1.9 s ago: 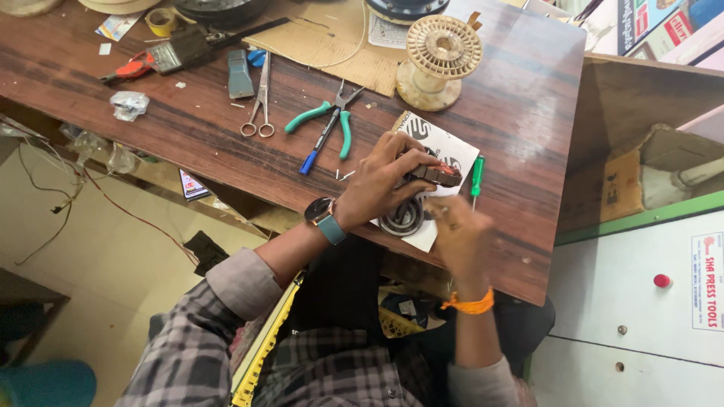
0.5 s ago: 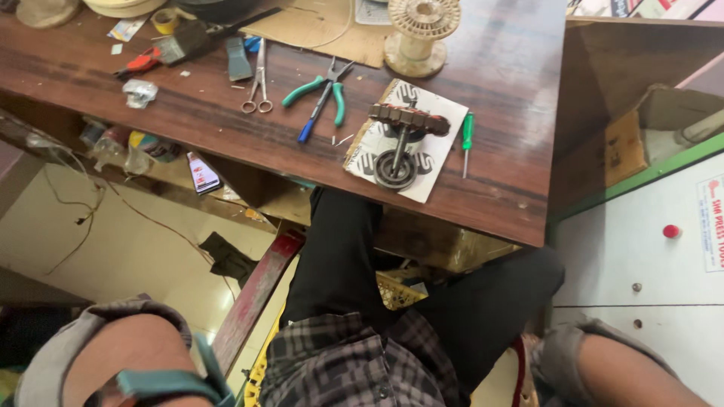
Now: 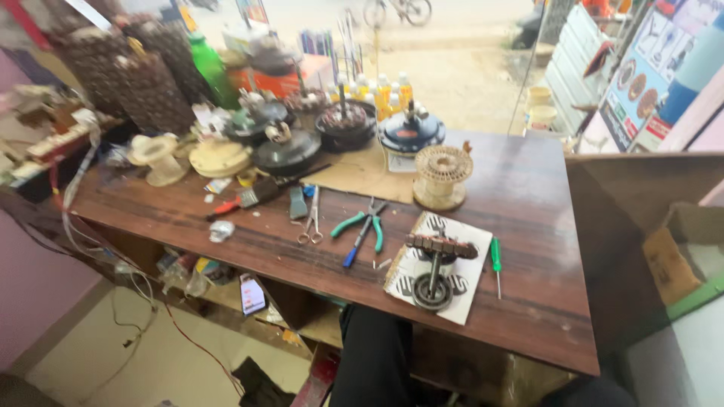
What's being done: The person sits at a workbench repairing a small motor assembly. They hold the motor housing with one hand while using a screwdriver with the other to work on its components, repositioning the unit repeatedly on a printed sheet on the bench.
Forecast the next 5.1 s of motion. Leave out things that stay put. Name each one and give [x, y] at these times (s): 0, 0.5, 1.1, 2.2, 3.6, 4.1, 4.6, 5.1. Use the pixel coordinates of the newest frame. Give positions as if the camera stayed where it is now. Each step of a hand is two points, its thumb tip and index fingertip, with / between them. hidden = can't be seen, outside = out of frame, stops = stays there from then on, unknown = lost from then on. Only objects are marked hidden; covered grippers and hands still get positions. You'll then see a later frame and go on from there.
copper-wound motor stator with shaft: [441, 248] [441, 248] [441, 248] [441, 248] [460, 255] [451, 251] [448, 250] [454, 251]
left hand: [355, 341]/[364, 304] [314, 339]/[324, 303] [399, 275]/[397, 236] [373, 259]/[390, 237] [457, 280]/[469, 270] [457, 271]/[444, 269] [452, 263]/[442, 261] [470, 270]/[464, 244]
right hand: [564, 315]/[560, 307] [500, 347]/[496, 338] [498, 307]/[497, 299] [548, 305]/[541, 300] [484, 300]/[476, 297] [479, 290]/[479, 285] [459, 233]/[465, 233] [491, 239]/[495, 234]

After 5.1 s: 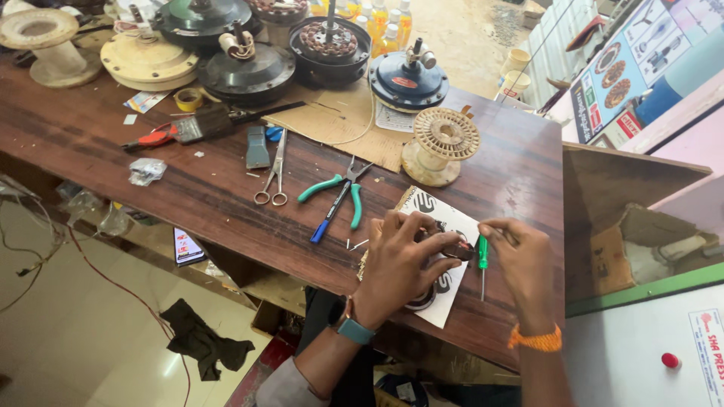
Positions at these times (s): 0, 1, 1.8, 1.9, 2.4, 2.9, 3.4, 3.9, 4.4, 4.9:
left hand: [458, 266]/[457, 236] [441, 268]/[430, 266] [459, 264]/[451, 235] [458, 265]/[451, 236] [440, 279]/[440, 267] [442, 252]/[432, 257] [458, 263]/[454, 233] [452, 264]/[449, 233] [452, 262]/[447, 234] [438, 268]/[458, 245]
right hand: [480, 229]/[484, 223] [465, 264]/[466, 258] [481, 251]/[480, 241] [476, 263]/[476, 254] [445, 292]/[445, 284] [452, 225]/[456, 220] [483, 254]/[482, 244] [466, 268]/[466, 256] [465, 266]/[465, 256] [446, 280]/[445, 271]

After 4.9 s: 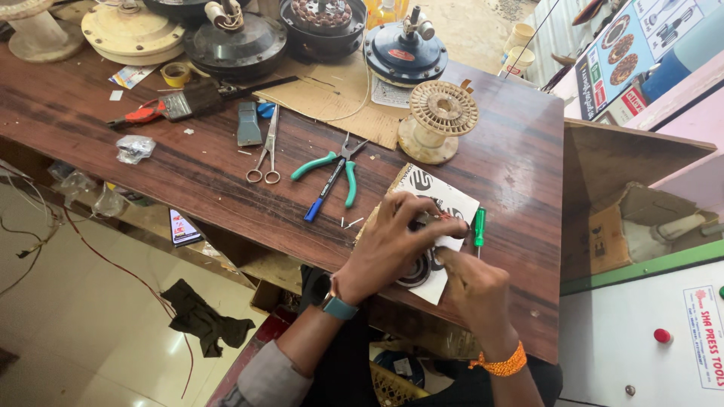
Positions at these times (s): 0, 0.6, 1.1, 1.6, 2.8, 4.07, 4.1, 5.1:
left hand: [433, 246]/[453, 223] [438, 235]/[424, 234] [450, 245]/[444, 208] [448, 246]/[452, 219] [452, 245]/[449, 209] [437, 233]/[424, 233] [436, 233]/[424, 233] [441, 244]/[451, 217]
right hand: [442, 259]/[441, 249] [456, 224]/[459, 217] [459, 202]/[461, 199] [455, 250]/[456, 245] [465, 205]/[469, 201] [454, 209]/[460, 203] [451, 206]/[458, 200] [447, 252]/[449, 243]

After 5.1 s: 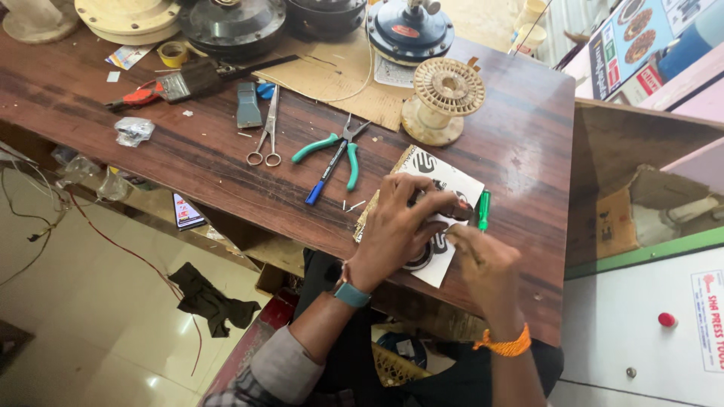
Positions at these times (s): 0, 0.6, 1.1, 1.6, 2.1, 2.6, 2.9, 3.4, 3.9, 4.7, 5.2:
left hand: [445, 227]/[454, 200] [438, 217]/[425, 214] [451, 228]/[444, 195] [451, 229]/[452, 196] [431, 231]/[466, 216] [446, 238]/[445, 224] [440, 227]/[425, 222] [439, 219]/[426, 210] [451, 227]/[458, 199] [439, 228]/[428, 220] [441, 220]/[439, 206]
right hand: [451, 236]/[452, 226] [462, 203]/[467, 198] [457, 177]/[466, 173] [463, 231]/[464, 222] [457, 241]/[461, 230] [445, 247]/[447, 239] [456, 234]/[459, 227] [452, 183]/[458, 179] [485, 218]/[490, 213] [462, 235]/[465, 227] [459, 184]/[464, 182]

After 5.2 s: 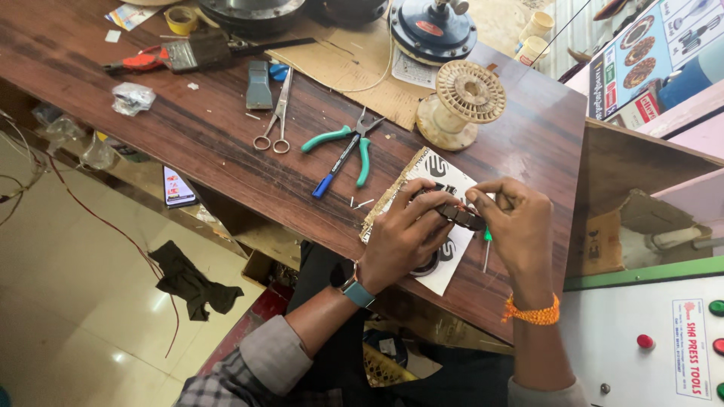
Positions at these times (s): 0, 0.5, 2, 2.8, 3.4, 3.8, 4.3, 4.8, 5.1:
left hand: [449, 226]/[450, 212] [470, 234]/[464, 202] [449, 228]/[434, 220] [468, 235]/[470, 204] [465, 233]/[465, 204] [446, 246]/[456, 235] [449, 226]/[438, 220] [468, 239]/[469, 204] [465, 234]/[467, 205]
right hand: [470, 192]/[474, 190] [498, 209]/[501, 206] [471, 226]/[474, 222] [492, 215]/[496, 211] [466, 238]/[469, 228] [437, 264]/[436, 257] [472, 198]/[477, 192] [484, 199]/[491, 197] [483, 238]/[485, 229]

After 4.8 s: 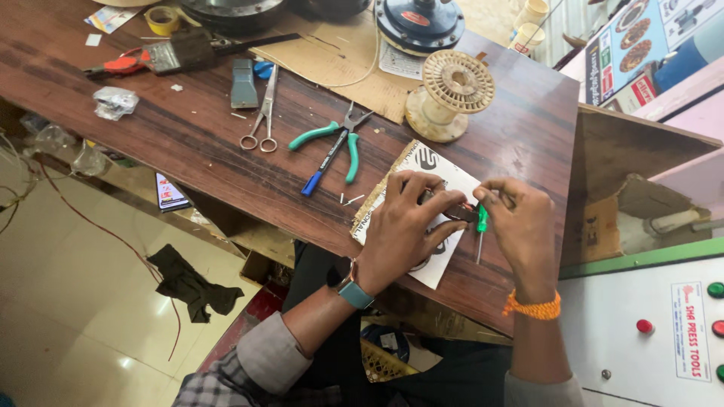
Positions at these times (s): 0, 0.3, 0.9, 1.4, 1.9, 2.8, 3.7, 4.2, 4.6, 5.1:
left hand: [460, 231]/[460, 196] [458, 227]/[458, 197] [439, 227]/[428, 218] [443, 219]/[430, 209] [462, 224]/[454, 193] [441, 217]/[427, 213] [453, 226]/[462, 196] [454, 223]/[460, 194] [447, 223]/[462, 195] [443, 224]/[429, 217]
right hand: [476, 191]/[484, 187] [476, 229]/[477, 220] [457, 236]/[456, 228] [453, 180]/[457, 174] [482, 209]/[486, 200] [466, 216]/[468, 209] [492, 194]/[491, 189] [464, 232]/[466, 224] [458, 237]/[455, 226] [456, 235]/[460, 228]

